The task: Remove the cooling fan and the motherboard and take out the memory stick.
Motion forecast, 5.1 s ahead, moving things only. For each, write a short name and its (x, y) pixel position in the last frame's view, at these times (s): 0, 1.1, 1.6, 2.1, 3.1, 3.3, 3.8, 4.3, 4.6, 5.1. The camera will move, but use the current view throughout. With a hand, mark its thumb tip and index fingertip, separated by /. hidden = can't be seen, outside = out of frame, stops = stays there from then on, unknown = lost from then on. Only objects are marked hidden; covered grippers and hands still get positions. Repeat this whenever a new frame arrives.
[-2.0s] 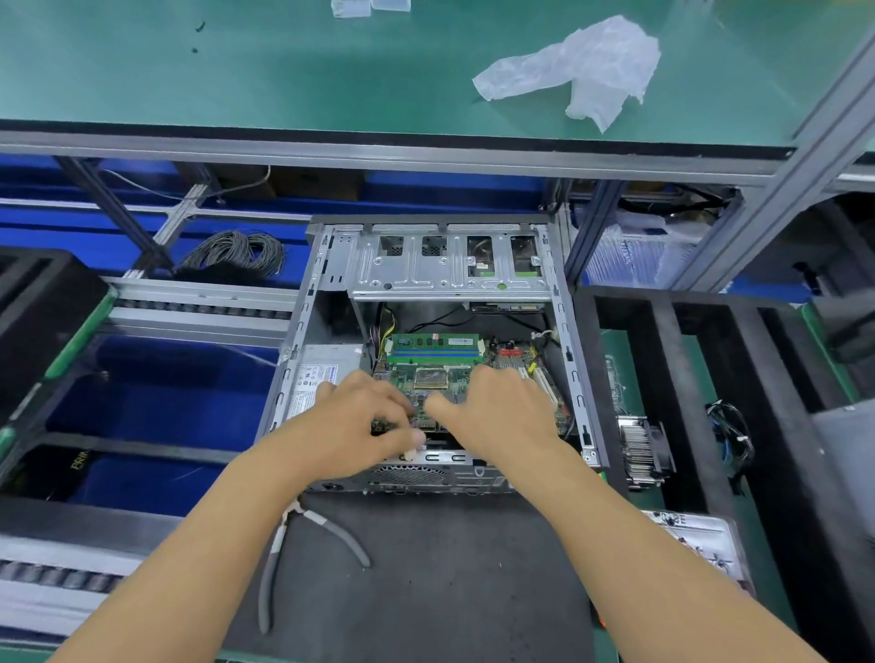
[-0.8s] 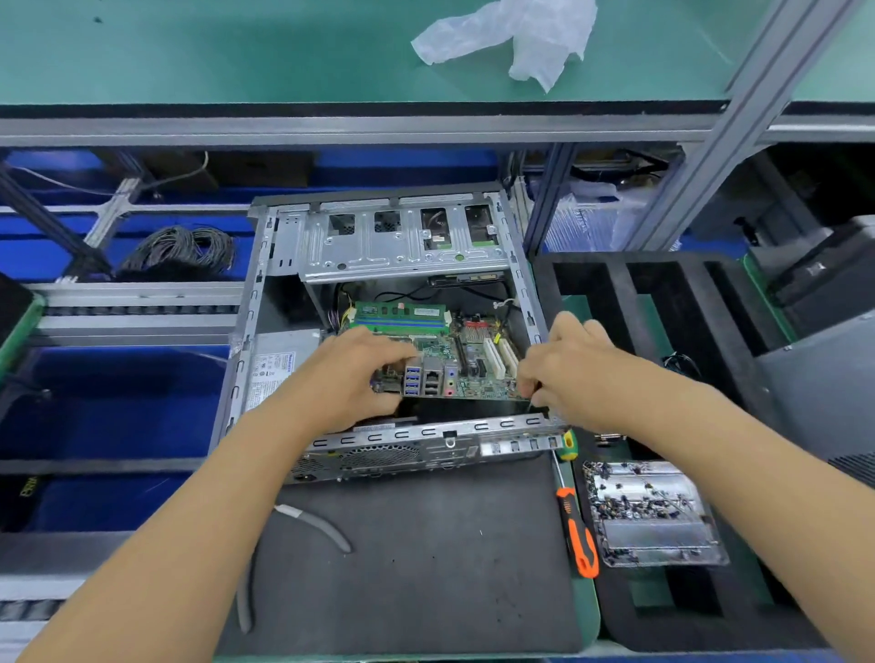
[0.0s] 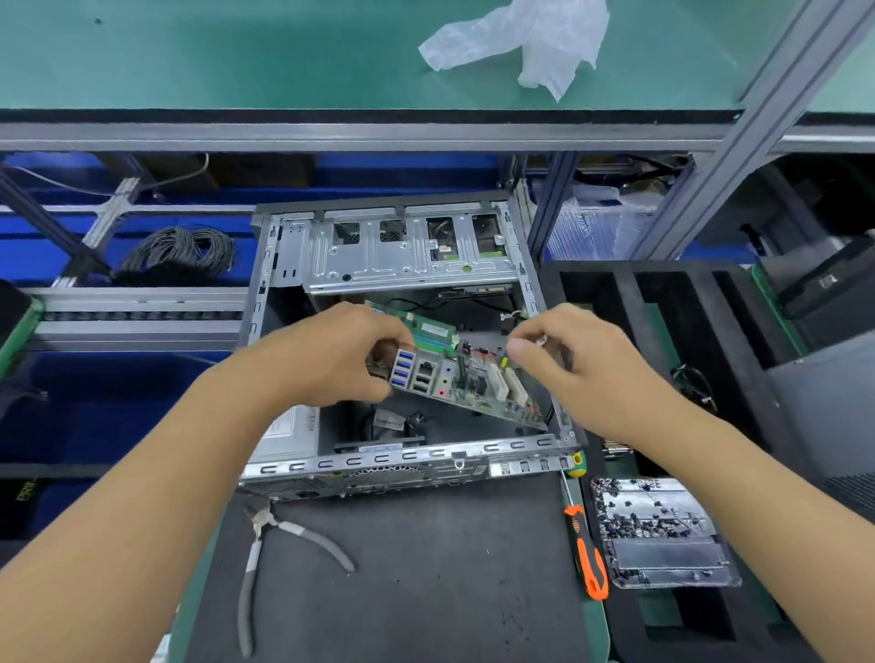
green motherboard: (444, 366) (454, 431) (435, 423) (433, 427) (435, 420) (434, 419) (434, 419) (434, 413) (432, 414) (443, 420)
square CPU chip: hidden (405, 424) (396, 411) stops
green memory stick: (417, 325) (414, 357) (429, 344) (429, 343) (404, 334) (405, 336) (404, 335) (403, 331) (403, 334) (415, 333)
left hand: (389, 384)/(413, 359) (419, 494)/(418, 454) (407, 320)/(392, 315) (414, 317)/(387, 332) (362, 309)/(345, 318) (362, 312)/(353, 319) (342, 317)/(349, 318) (344, 308)/(345, 312) (347, 307)/(345, 310) (371, 326)/(350, 309)
right hand: (512, 346)/(507, 352) (419, 525)/(417, 480) (416, 529)/(402, 474) (416, 532)/(407, 477) (418, 523)/(414, 474) (419, 524)/(415, 477) (416, 524)/(411, 479) (409, 515)/(401, 474) (404, 523)/(400, 488) (349, 298)/(355, 305)

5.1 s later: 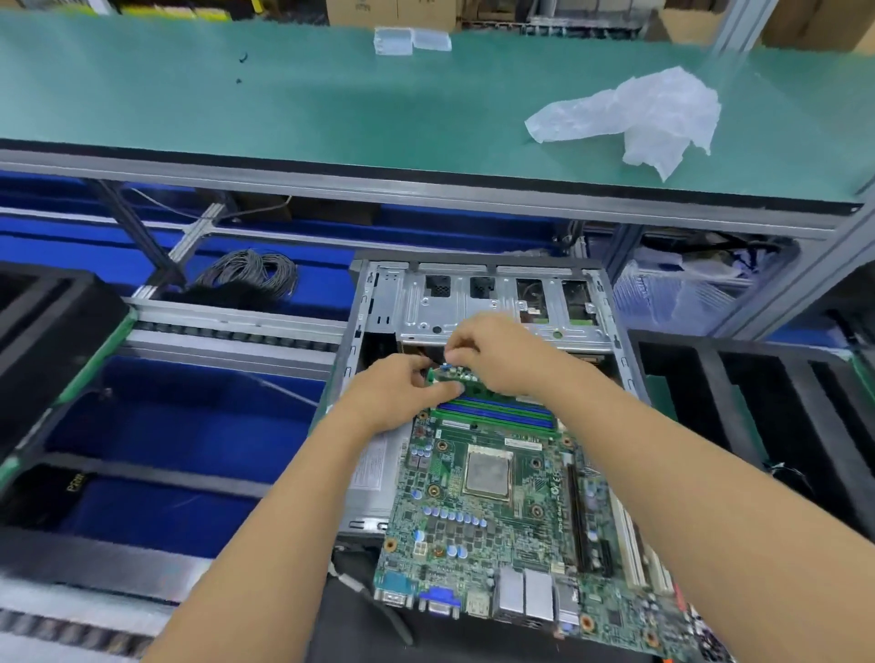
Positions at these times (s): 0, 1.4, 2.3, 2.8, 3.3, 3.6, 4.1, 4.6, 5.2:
green motherboard: (526, 492) (528, 482) (530, 490) (524, 489) (521, 488) (527, 497) (509, 512) (538, 458) (546, 456)
square CPU chip: (488, 473) (488, 473) (488, 473) (488, 473) (488, 473) (488, 476) (471, 489) (528, 468) (536, 470)
green memory stick: (499, 399) (499, 399) (499, 399) (499, 399) (499, 399) (498, 398) (461, 387) (446, 411) (463, 409)
left hand: (463, 385)/(436, 362) (463, 374)/(443, 364) (469, 380)/(435, 357) (470, 376)/(435, 360) (467, 373)/(436, 359) (460, 356)/(445, 368) (386, 333)/(374, 363) (374, 431)/(370, 459) (498, 423)/(472, 410)
right hand: (445, 354)/(448, 360) (433, 351)/(459, 363) (550, 338)/(548, 353) (603, 371)/(594, 371) (556, 386)/(595, 412) (457, 641)/(531, 516) (512, 652)/(562, 623) (624, 526)/(633, 475) (620, 466)/(605, 419)

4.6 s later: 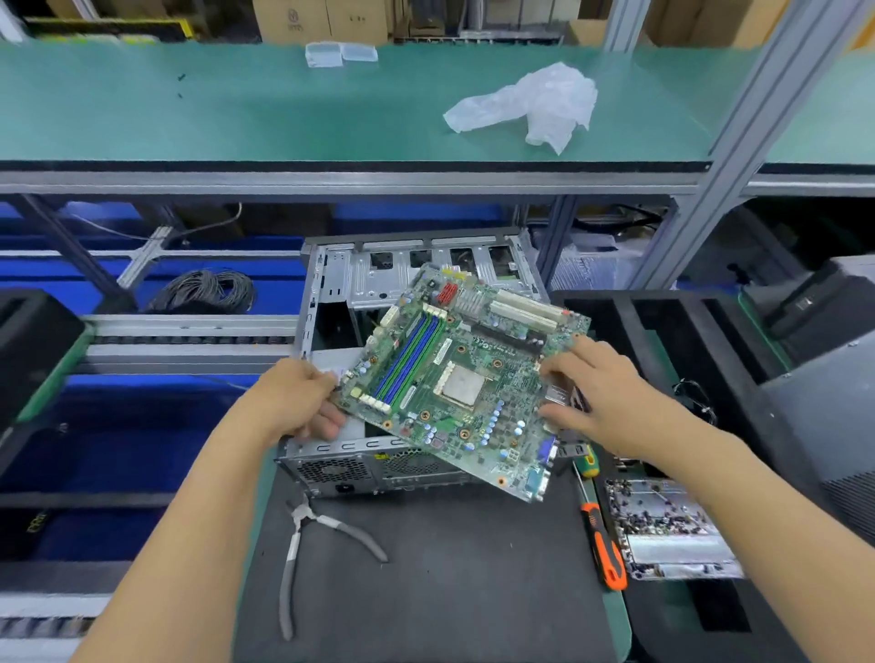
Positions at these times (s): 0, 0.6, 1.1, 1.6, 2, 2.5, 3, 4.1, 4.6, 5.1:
square CPU chip: (462, 385) (466, 382) (462, 379) (462, 379) (462, 379) (462, 379) (462, 379) (462, 379) (458, 375) (475, 342)
green memory stick: (392, 353) (410, 343) (399, 345) stops
left hand: (332, 376)/(332, 401) (433, 352)/(413, 347) (489, 382)/(444, 375) (490, 383)/(445, 390) (479, 381)/(434, 343) (477, 376)/(432, 343) (443, 345)/(430, 338) (435, 358)/(391, 312) (429, 353)/(391, 313) (430, 352)/(391, 312)
right hand: (535, 410)/(543, 377) (526, 365)/(519, 339) (484, 365)/(480, 363) (483, 348)/(483, 349) (460, 340)/(462, 343) (440, 336)/(437, 342) (449, 338)/(447, 342) (431, 343)/(434, 340) (445, 392)/(441, 354) (459, 355)/(465, 333)

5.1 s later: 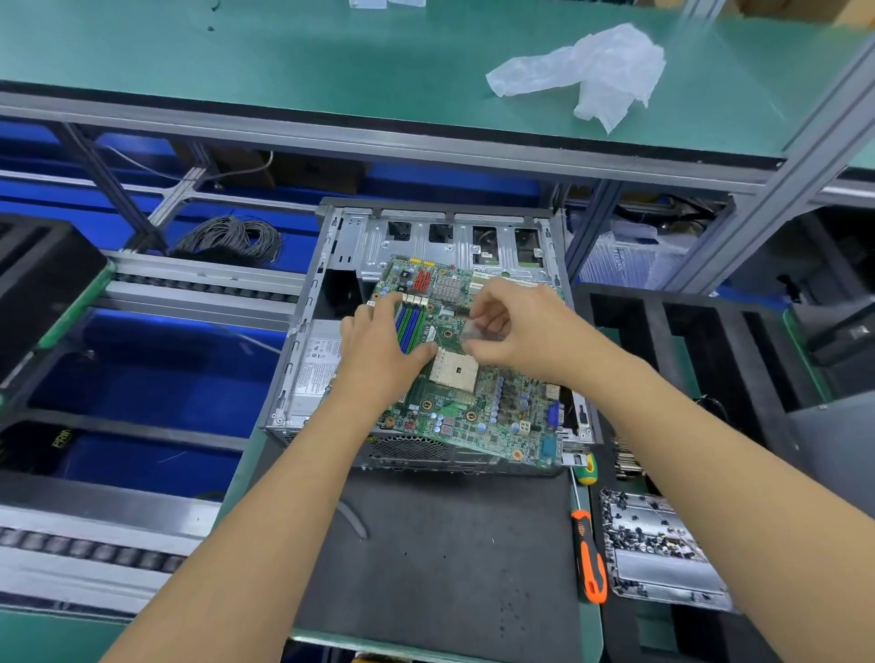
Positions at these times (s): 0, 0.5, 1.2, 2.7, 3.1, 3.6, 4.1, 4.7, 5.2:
square CPU chip: (479, 335) (648, 327) (646, 500) (603, 445) stops
left hand: (434, 337)/(397, 289) (445, 314)/(421, 277) (591, 491)/(602, 484) (546, 440)/(546, 459) (369, 337)/(368, 336) (382, 381)/(374, 353) (371, 393)/(374, 353) (348, 386)/(371, 360) (351, 391)/(368, 379)
right hand: (461, 345)/(472, 322) (656, 314)/(636, 310) (649, 495)/(649, 491) (648, 353)/(642, 348) (445, 273)/(438, 278) (398, 280)/(413, 299) (397, 281)/(421, 293) (398, 283)/(416, 285) (363, 404)/(372, 404)

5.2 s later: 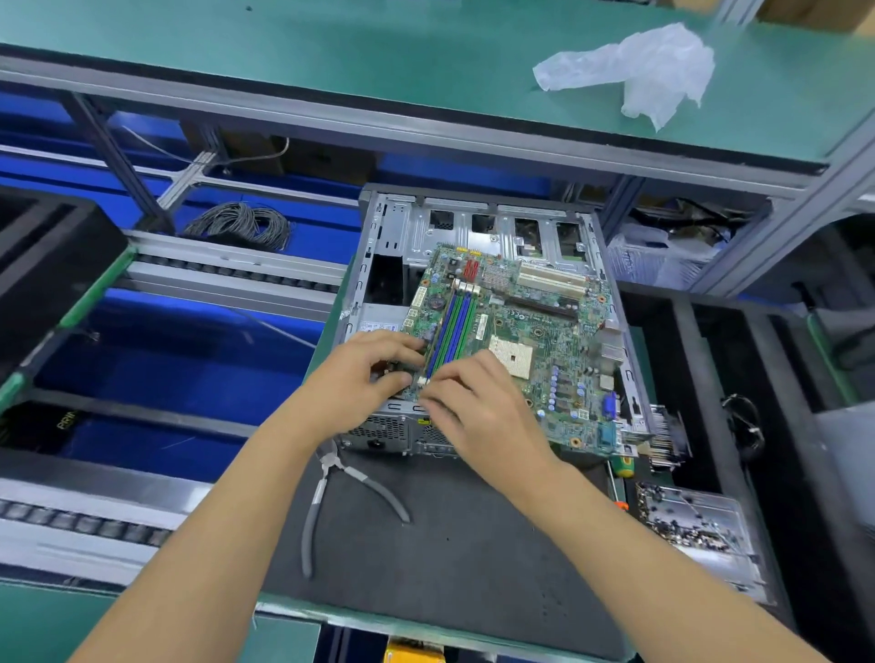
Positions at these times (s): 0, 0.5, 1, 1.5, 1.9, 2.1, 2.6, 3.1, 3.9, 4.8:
green memory stick: (439, 332) (439, 332) (439, 332) (439, 332) (430, 338) (430, 338) (564, 280) (710, 395) (617, 384) hidden
left hand: (409, 375)/(426, 364) (410, 375)/(427, 365) (409, 375)/(425, 371) (404, 370)/(426, 371) (398, 369)/(426, 368) (397, 370)/(424, 368) (413, 359)/(432, 352) (518, 352)/(537, 337) (495, 321)/(513, 312) (419, 284)/(414, 281)
right hand: (427, 388)/(435, 389) (428, 382)/(429, 375) (434, 373)/(430, 379) (436, 383)/(429, 380) (431, 301)/(458, 319) (441, 309)/(451, 313) (573, 257)/(590, 319) (708, 408)/(697, 428) (626, 384)/(641, 399) (591, 331)/(615, 330)

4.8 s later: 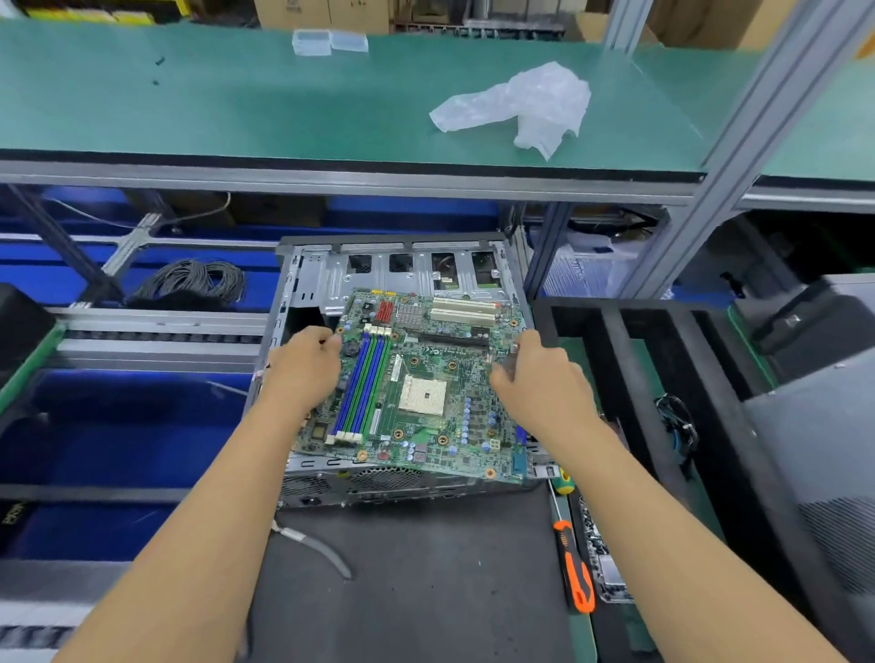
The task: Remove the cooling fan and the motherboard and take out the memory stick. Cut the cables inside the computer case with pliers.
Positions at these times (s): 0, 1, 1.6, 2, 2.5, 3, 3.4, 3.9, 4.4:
green motherboard: (425, 380) (428, 368) (496, 379) (610, 410) (855, 417) (824, 463) (749, 484) (695, 502) (665, 418)
left hand: (330, 333)/(331, 330) (345, 310)/(344, 301) (430, 310)/(430, 305) (539, 330)/(524, 347) (611, 293)/(626, 371) (637, 335)/(637, 363) (614, 332)/(615, 355) (517, 315)/(530, 334) (399, 349)/(414, 368)
right hand: (498, 359)/(521, 354) (510, 356)/(521, 357) (584, 417)/(605, 358) (749, 405)/(746, 417) outside (852, 378)/outside (759, 410)/(761, 458) (690, 417)/(710, 452) (593, 430)/(621, 445)

